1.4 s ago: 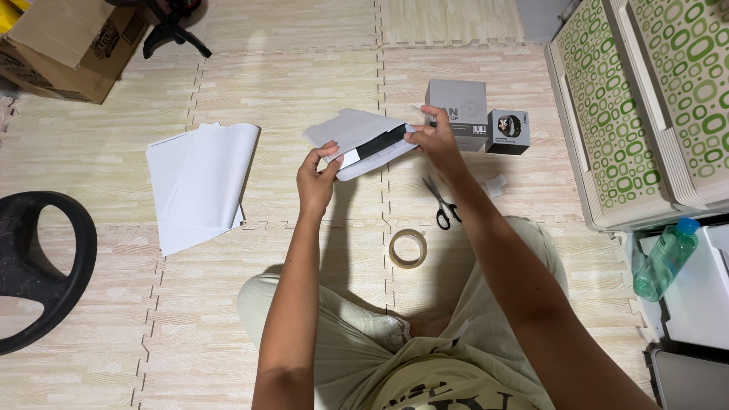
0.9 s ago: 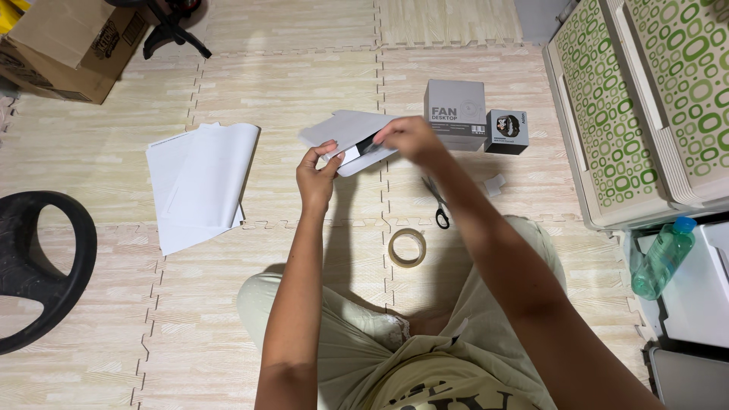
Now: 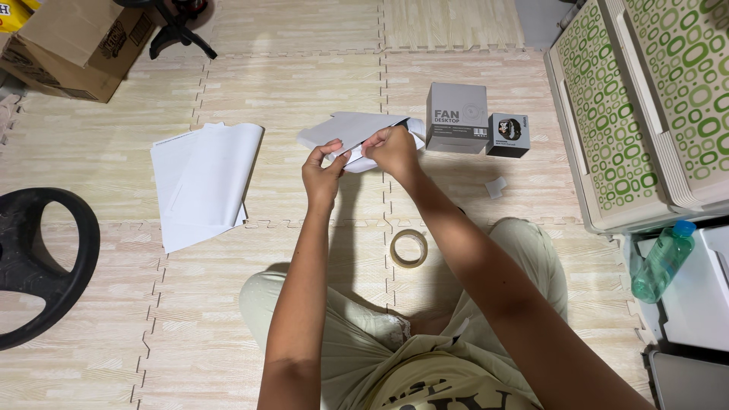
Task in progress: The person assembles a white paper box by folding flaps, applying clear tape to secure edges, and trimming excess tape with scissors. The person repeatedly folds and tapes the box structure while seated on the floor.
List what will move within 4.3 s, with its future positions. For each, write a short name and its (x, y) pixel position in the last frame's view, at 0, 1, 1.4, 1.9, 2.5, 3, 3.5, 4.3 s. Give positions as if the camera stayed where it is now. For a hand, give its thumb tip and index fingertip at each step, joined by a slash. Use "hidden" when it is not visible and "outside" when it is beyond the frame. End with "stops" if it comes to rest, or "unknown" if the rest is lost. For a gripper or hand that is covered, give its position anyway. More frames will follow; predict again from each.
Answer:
left hand: (347, 153)/(341, 149) (351, 155)/(345, 151) (355, 155)/(346, 151) (357, 154)/(346, 151) (357, 153)/(343, 153) (357, 154)/(342, 154) (360, 161)/(343, 154) (355, 156)/(339, 153)
right hand: (364, 153)/(366, 148) (359, 149)/(370, 149) (363, 149)/(372, 146) (363, 147)/(372, 146) (362, 151)/(374, 150) (365, 147)/(376, 146) (375, 146)/(384, 148) (370, 152)/(386, 150)

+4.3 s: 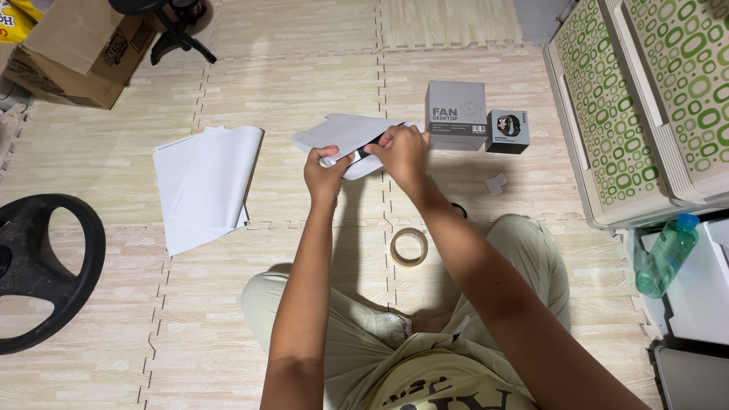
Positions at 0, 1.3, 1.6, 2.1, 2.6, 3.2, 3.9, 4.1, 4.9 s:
box wrapped in white paper: (354, 138) (354, 139) (354, 140) (355, 140) (350, 161) (339, 167) stops
roll of clear tape: (409, 247) (409, 247) (409, 247) (409, 247) (409, 247) (409, 247) (409, 243) (406, 244) (402, 225)
black-handled scissors: (453, 206) (453, 206) (453, 206) (453, 206) (453, 206) (453, 206) (442, 196) (442, 198) (445, 203)
left hand: (351, 155)/(336, 153) (353, 161)/(338, 154) (353, 165)/(337, 155) (349, 157)/(337, 157) (348, 199)/(342, 185) (350, 233)/(343, 210) (432, 270)/(414, 247) (420, 261)/(414, 247) (402, 238)/(393, 235)
right hand: (366, 151)/(383, 148) (362, 161)/(381, 154) (368, 153)/(386, 147) (365, 149)/(384, 145) (400, 168)/(413, 159) (405, 200)/(414, 200) (429, 212)/(430, 211) (430, 215)/(431, 213) (407, 207)/(405, 203)

